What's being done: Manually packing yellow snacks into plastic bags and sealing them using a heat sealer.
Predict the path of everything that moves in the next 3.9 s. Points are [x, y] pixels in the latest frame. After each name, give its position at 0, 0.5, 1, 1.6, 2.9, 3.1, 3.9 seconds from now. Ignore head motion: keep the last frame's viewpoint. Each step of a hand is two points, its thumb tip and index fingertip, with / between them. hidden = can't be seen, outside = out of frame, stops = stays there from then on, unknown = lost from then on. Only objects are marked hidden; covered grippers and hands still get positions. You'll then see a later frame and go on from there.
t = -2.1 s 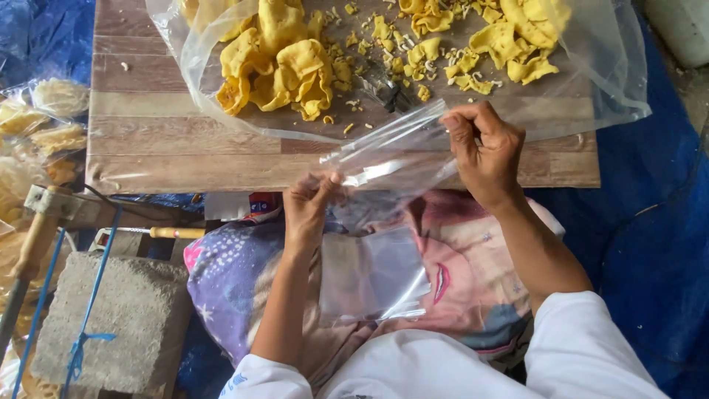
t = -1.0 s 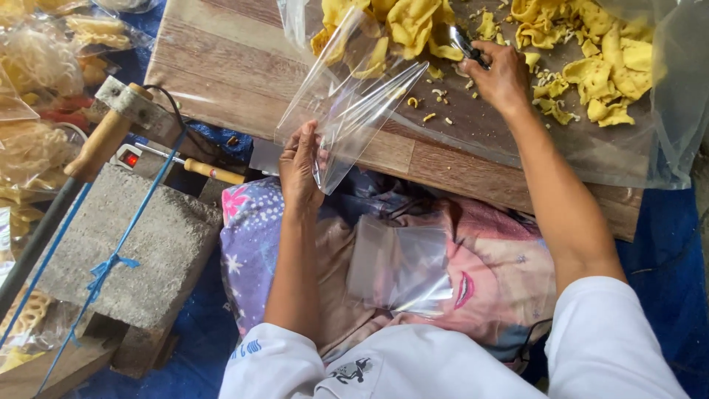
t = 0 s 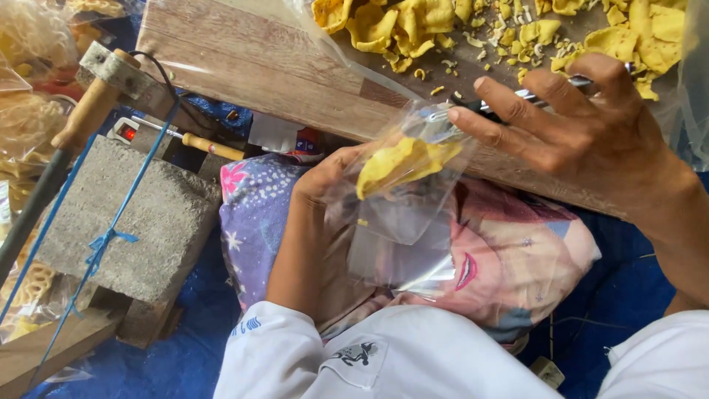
clear plastic bag: [404, 172] [394, 144] [400, 120] [411, 114] [393, 122] [394, 124] [444, 96]
metal tongs with black handles: [504, 105] hidden hidden [572, 33] [604, 24] [572, 17] hidden
curled yellow cracker: [401, 164] [380, 154] [393, 129] [395, 137] [384, 136] [385, 135] [435, 109]
small yellow cracker: hidden hidden hidden [419, 127] [409, 148] [413, 148] hidden
left hand: [332, 161]/[395, 145] [381, 170]/[383, 113] [394, 159]/[382, 109] [396, 162]/[389, 112] [391, 151]/[380, 103] [392, 149]/[383, 103] [442, 125]/[431, 70]

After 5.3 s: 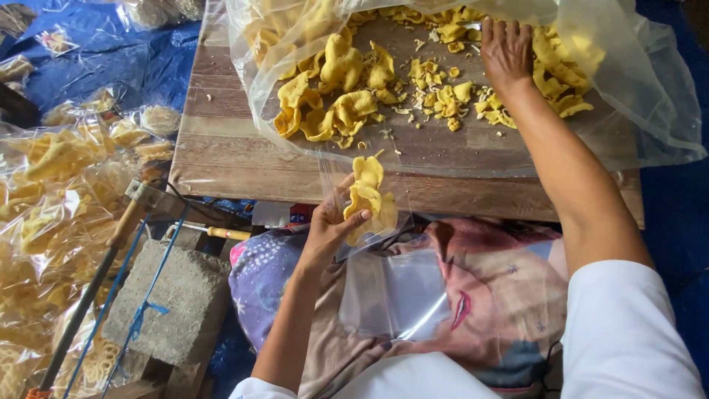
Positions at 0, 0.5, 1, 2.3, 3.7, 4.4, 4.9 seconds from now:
clear plastic bag: [366, 197] [377, 190] [418, 179] [373, 205] [143, 345] [136, 351] [130, 358]
metal tongs with black handles: [476, 28] [502, 67] [497, 154] [448, 144] stops
curled yellow cracker: [361, 208] [374, 200] [397, 192] [364, 213] [152, 359] [147, 365] [137, 372]
small yellow cracker: [368, 171] [381, 165] [422, 168] hidden hidden hidden hidden
left hand: [369, 217]/[358, 175] [380, 210]/[368, 168] [408, 215]/[396, 158] [326, 203]/[326, 176] [89, 392]/outside outside outside
right hand: [493, 46]/[490, 13] [511, 79]/[511, 56] [534, 164]/[502, 139] [389, 166]/[391, 167] [139, 286]/[150, 280] [131, 288]/[138, 284] [134, 299]/[139, 292]

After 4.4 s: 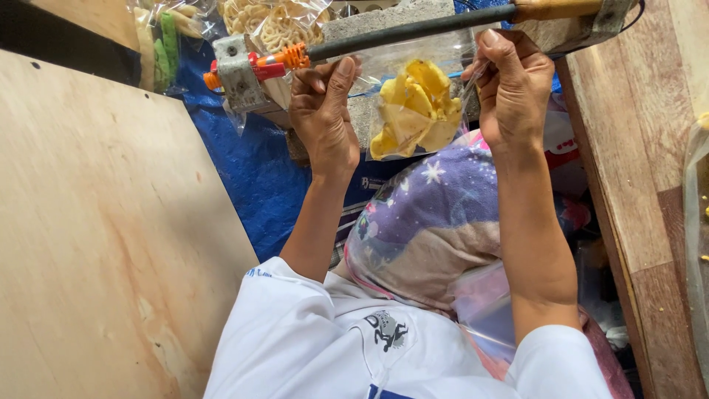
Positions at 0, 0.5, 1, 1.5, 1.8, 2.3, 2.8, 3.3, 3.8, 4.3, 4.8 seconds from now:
clear plastic bag: hidden hidden hidden hidden hidden hidden [572, 343] [608, 343] [599, 342] [591, 341] [673, 341]
left hand: [344, 75]/[322, 90] [345, 93]/[324, 106] [541, 288]/[555, 277] [479, 343]/[493, 328] [533, 340]/[527, 340] [500, 375]/[539, 341] [557, 326]/[581, 339] [611, 323]/[604, 318] [500, 315]/[501, 311] [579, 323]/[586, 325] [605, 313]/[601, 308]
right hand: [492, 40]/[493, 43] [517, 74]/[518, 69] outside [681, 340]/[666, 331] [636, 341]/[625, 332] [621, 329]/[608, 333] [599, 356]/[605, 340] [619, 376]/[653, 361] [659, 362]/[690, 359] [617, 357]/[632, 343] outside

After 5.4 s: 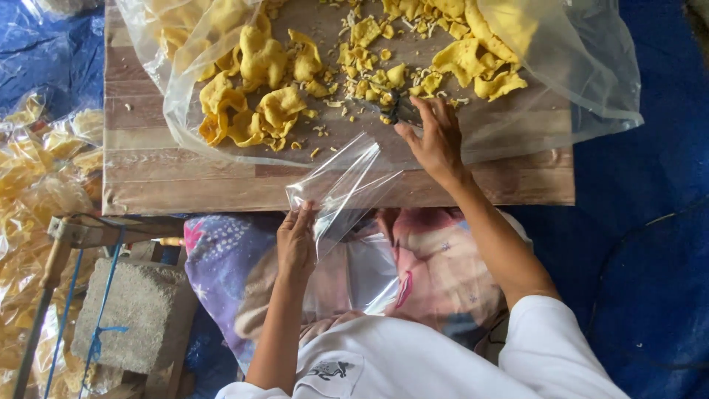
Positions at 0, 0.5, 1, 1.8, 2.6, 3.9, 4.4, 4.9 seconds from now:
clear plastic bag: [341, 188] [325, 187] [272, 190] [285, 136] [328, 141] [271, 203] [249, 160] [305, 110]
metal tongs with black handles: [401, 111] [376, 72] [312, 59] [321, 64] [452, 70] [284, 116] [318, 59] [353, 89]
large yellow cracker: [261, 60] [261, 60] [261, 60] [248, 51] [377, 67] [241, 211] [223, 166] [284, 131]
folded yellow cracker: [281, 109] [281, 109] [281, 109] [281, 109] [281, 109] [281, 109] [296, 93] [293, 96]
left hand: [308, 201]/[310, 202] [294, 207]/[302, 203] [246, 219]/[258, 215] [252, 164]/[266, 159] [295, 155]/[307, 148] [250, 219]/[272, 184] [257, 180]/[228, 138] [334, 146]/[279, 103]
right hand: [395, 123]/[412, 98] [384, 90]/[394, 65] [321, 66]/[335, 51] [351, 81]/[338, 49] [500, 70]/[466, 46] [307, 120]/[290, 98] [335, 48]/[333, 36] [390, 106]/[382, 76]

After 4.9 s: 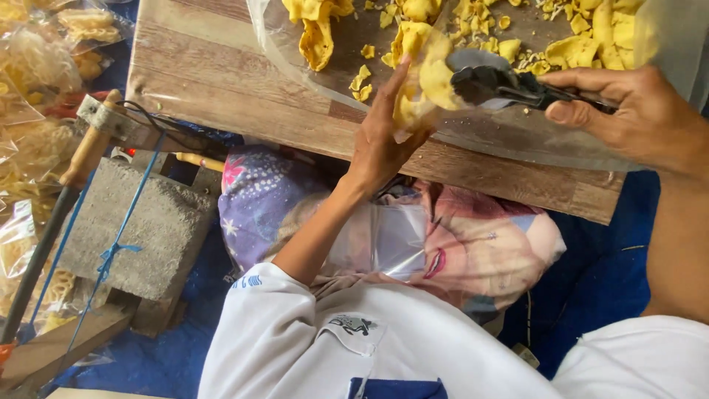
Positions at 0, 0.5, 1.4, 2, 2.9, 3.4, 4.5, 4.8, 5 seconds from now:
clear plastic bag: [421, 83] [438, 83] [265, 221] [97, 313] [93, 296] [88, 303] hidden hidden hidden
metal tongs with black handles: [515, 86] [493, 58] [503, 54] stops
large yellow cracker: [412, 109] [444, 115] [279, 232] [123, 307] [133, 288] [131, 296] hidden hidden hidden
folded yellow cracker: [434, 69] [431, 53] [256, 196] [108, 288] [92, 275] [90, 282] hidden hidden hidden
left hand: [430, 130]/[401, 68] [447, 149]/[411, 67] [157, 224]/[156, 189] [67, 358]/[38, 371] [31, 352]/[35, 365] [25, 362]/[35, 373] [422, 292]/[418, 275] [427, 280]/[426, 279] [429, 285]/[435, 280]
right hand: [555, 121]/[544, 80] [494, 78]/[510, 63] [288, 141]/[307, 143] [117, 250]/[108, 256] [59, 233]/[66, 228] [56, 243]/[64, 237] [466, 190]/[457, 189] [476, 208]/[468, 202] [490, 207]/[480, 201]

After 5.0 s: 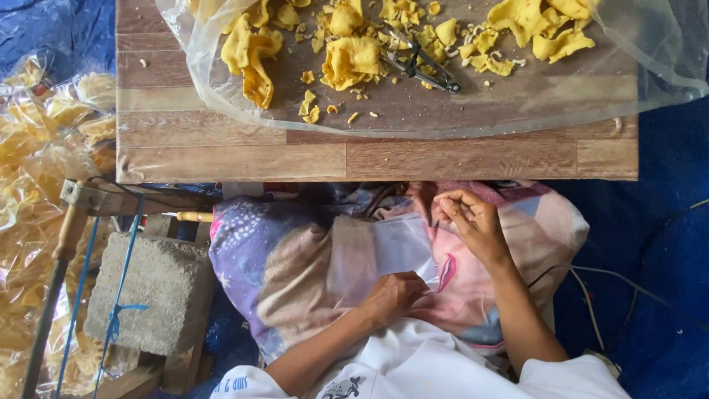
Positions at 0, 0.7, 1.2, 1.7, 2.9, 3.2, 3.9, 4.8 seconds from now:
clear plastic bag: hidden [406, 185] [365, 156] [356, 169] [377, 177] [360, 178] [371, 166] [372, 156]
metal tongs with black handles: [419, 62] [419, 62] [419, 62] [419, 62] [605, 64] [591, 51] [590, 53] [567, 41]
left hand: [420, 298]/[427, 293] [363, 207]/[367, 209] [327, 181]/[334, 183] [327, 190]/[328, 186] [344, 201]/[354, 197] [333, 203]/[339, 200] [337, 191]/[344, 186] [340, 185]/[345, 177]
right hand: [445, 206]/[437, 202] [453, 166]/[452, 178] [423, 59]/[393, 74] [374, 136]/[379, 132] [601, 91]/[605, 90] [589, 80]/[601, 67] [593, 88]/[598, 74] [589, 62]/[590, 36]

